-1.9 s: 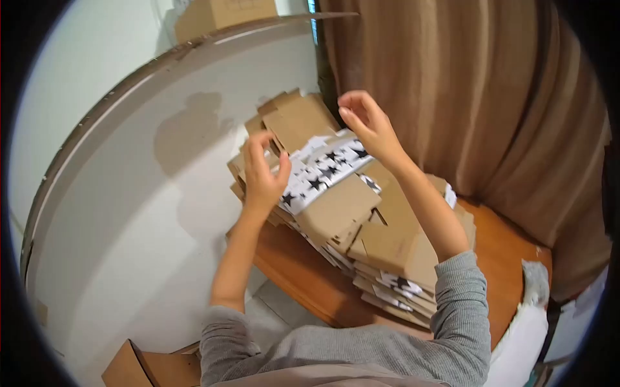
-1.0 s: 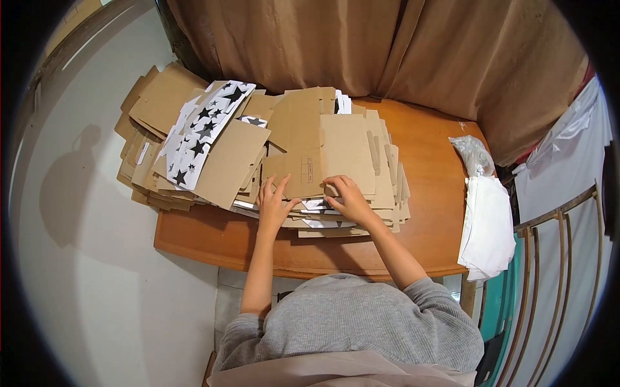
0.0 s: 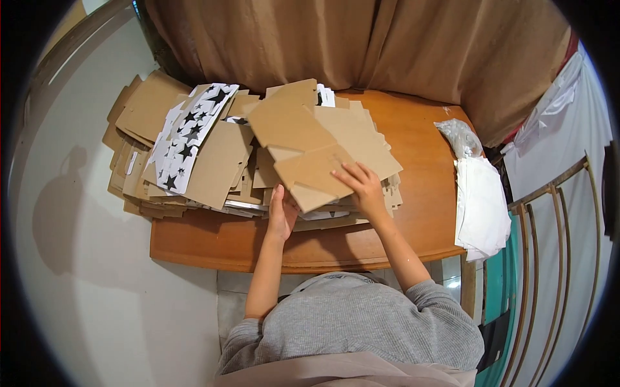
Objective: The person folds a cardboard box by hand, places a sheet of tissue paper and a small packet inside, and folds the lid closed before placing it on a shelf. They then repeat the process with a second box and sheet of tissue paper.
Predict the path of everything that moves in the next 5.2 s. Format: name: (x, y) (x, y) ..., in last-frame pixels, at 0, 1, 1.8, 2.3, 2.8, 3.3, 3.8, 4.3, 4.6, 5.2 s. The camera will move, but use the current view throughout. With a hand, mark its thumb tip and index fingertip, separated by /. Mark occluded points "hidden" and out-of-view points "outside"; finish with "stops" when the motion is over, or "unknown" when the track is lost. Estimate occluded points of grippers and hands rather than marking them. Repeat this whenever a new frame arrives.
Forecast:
brown cardboard box: (320, 145) (422, 159) (440, 161) (411, 175) (431, 195) (436, 199) (435, 202) (439, 204) (432, 202) (445, 198)
left hand: (277, 184)/(286, 176) (408, 199)/(405, 190) (431, 182)/(424, 173) (403, 190)/(392, 183) (416, 188)/(410, 164) (426, 194)/(418, 172) (429, 197)/(428, 179) (430, 199)/(429, 180) (429, 199)/(427, 181) (429, 192)/(427, 175)
right hand: (354, 185)/(335, 172) (440, 189)/(423, 190) (468, 182)/(457, 181) (438, 202)/(428, 200) (457, 202)/(451, 197) (449, 215)/(458, 190) (439, 232)/(438, 207) (455, 198)/(451, 192) (439, 178)/(441, 156) (453, 242)/(442, 234)

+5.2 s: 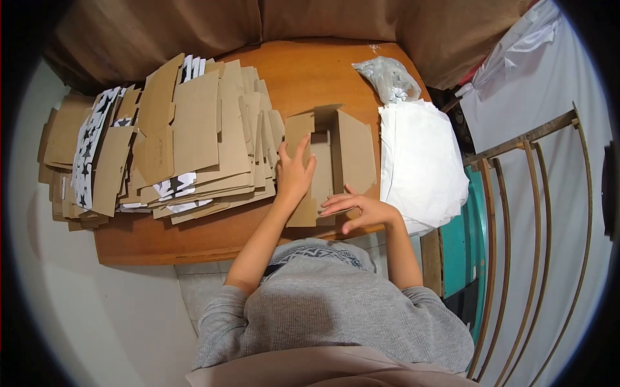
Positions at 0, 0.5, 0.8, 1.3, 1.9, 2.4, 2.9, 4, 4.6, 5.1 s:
brown cardboard box: (327, 167) (325, 171) (324, 169) (325, 168) (322, 169) (321, 172) (323, 172) (314, 170) stops
left hand: (313, 158)/(308, 136) (312, 160)/(310, 155) (309, 157)/(307, 151) (313, 160)/(313, 153) (313, 159)/(294, 132) (313, 158)/(293, 134) (313, 157)/(294, 133) (311, 157)/(293, 133) (312, 158)/(293, 135) (312, 168)/(296, 140)
right hand: (341, 231)/(326, 218) (332, 203)/(331, 197) (325, 193)/(323, 182) (326, 195)/(323, 188) (330, 151)/(336, 128) (325, 139)/(312, 131) (332, 147)/(312, 134) (323, 190)/(318, 164) (319, 199)/(318, 170) (320, 199)/(317, 175)

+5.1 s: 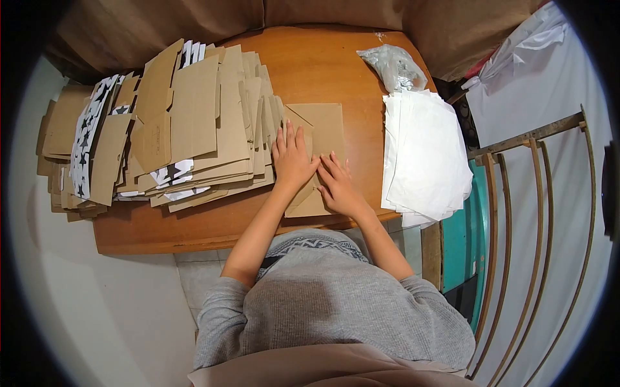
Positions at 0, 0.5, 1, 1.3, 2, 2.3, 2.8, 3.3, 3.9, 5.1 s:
brown cardboard box: (316, 158) (315, 159) (318, 143) (328, 109) (330, 131) (331, 136) (328, 138) (324, 136) (329, 133) (348, 132)
left hand: (314, 156)/(298, 126) (306, 145)/(285, 124) (300, 142)/(280, 125) (289, 133)/(280, 116) (291, 166)/(276, 143) (286, 176)/(275, 148) (280, 178)/(274, 151) (283, 178)/(278, 142) (281, 175)/(279, 141) (399, 180)/(404, 166)
right hand: (321, 188)/(319, 163) (330, 174)/(338, 148) (345, 154)/(353, 132) (353, 170)/(360, 138) (357, 185)/(359, 169) (389, 157)/(391, 145) (386, 156)/(386, 145) (385, 156)/(387, 146) (382, 157)/(386, 149) (395, 189)/(401, 171)

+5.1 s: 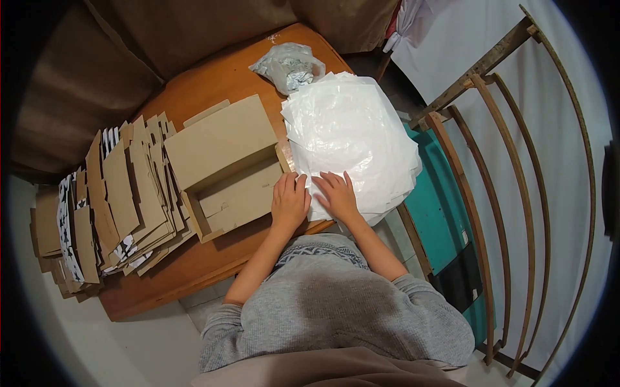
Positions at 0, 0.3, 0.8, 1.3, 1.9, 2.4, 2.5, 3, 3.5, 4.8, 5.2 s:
white tissue paper sheet: (352, 143) (352, 143) (351, 145) (337, 154) (312, 163) (236, 153) (229, 154) (222, 162) (230, 164) stops
left hand: (305, 192)/(303, 177) (305, 192)/(303, 177) (305, 191)/(302, 177) (296, 169)/(304, 170) (264, 172)/(255, 150) (199, 181)/(187, 170) (197, 181)/(184, 173) (192, 182)/(185, 161) (205, 197)/(201, 168) (218, 195)/(221, 182) (216, 198)/(218, 186)
right hand: (317, 197)/(316, 176) (316, 207)/(314, 182) (319, 205)/(322, 199) (368, 151)/(364, 151) (386, 145)/(347, 137) (256, 149)/(264, 127) (245, 143)/(252, 119) (241, 185)/(232, 171) (265, 199)/(261, 187) (265, 164)/(249, 148) (267, 163)/(250, 148)

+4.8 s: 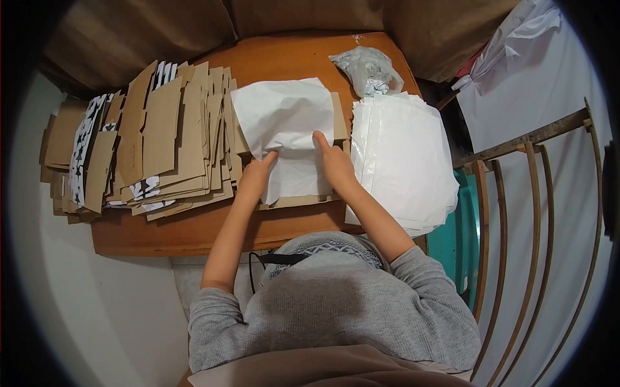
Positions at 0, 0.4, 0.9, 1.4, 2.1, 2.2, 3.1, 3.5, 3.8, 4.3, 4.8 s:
white tissue paper sheet: (291, 143) (293, 144) (291, 139) (297, 132) (293, 140) (292, 140) (293, 145) (289, 141) (293, 149) stops
left hand: (268, 168)/(274, 157) (266, 170)/(271, 159) (262, 160)/(271, 157) (280, 178)/(272, 175) (276, 169)/(264, 155) (267, 151)/(253, 137) (252, 145)/(248, 140) (252, 146)/(245, 144) (252, 145)/(246, 147) (253, 148)/(244, 153) (252, 147)/(243, 152)
right hand: (328, 155)/(317, 134) (331, 154)/(319, 134) (335, 149)/(322, 133) (326, 168)/(324, 160) (315, 155)/(316, 142) (322, 139)/(327, 121) (328, 146)/(341, 142) (327, 133)/(337, 135) stops

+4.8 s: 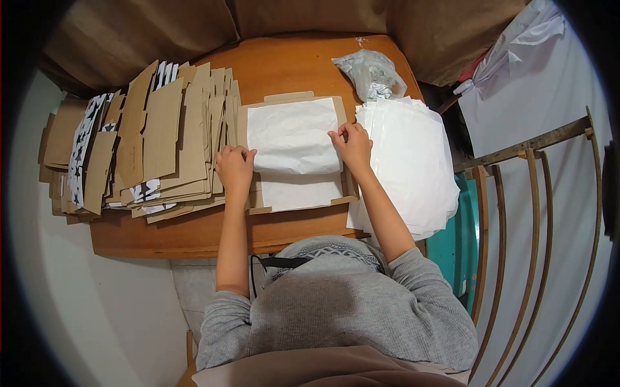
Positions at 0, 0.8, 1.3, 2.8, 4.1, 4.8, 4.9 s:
left hand: (254, 151)/(245, 156) (266, 159)/(269, 137) (262, 159)/(270, 133) (285, 153)/(288, 143) (323, 170)/(323, 164) (369, 112)/(367, 109) (363, 108)/(359, 106)
right hand: (330, 135)/(340, 136) (320, 149)/(311, 131) (326, 146)/(313, 132) (308, 151)/(306, 140) (360, 172)/(364, 169) (377, 96)/(378, 85) (370, 95)/(370, 85)

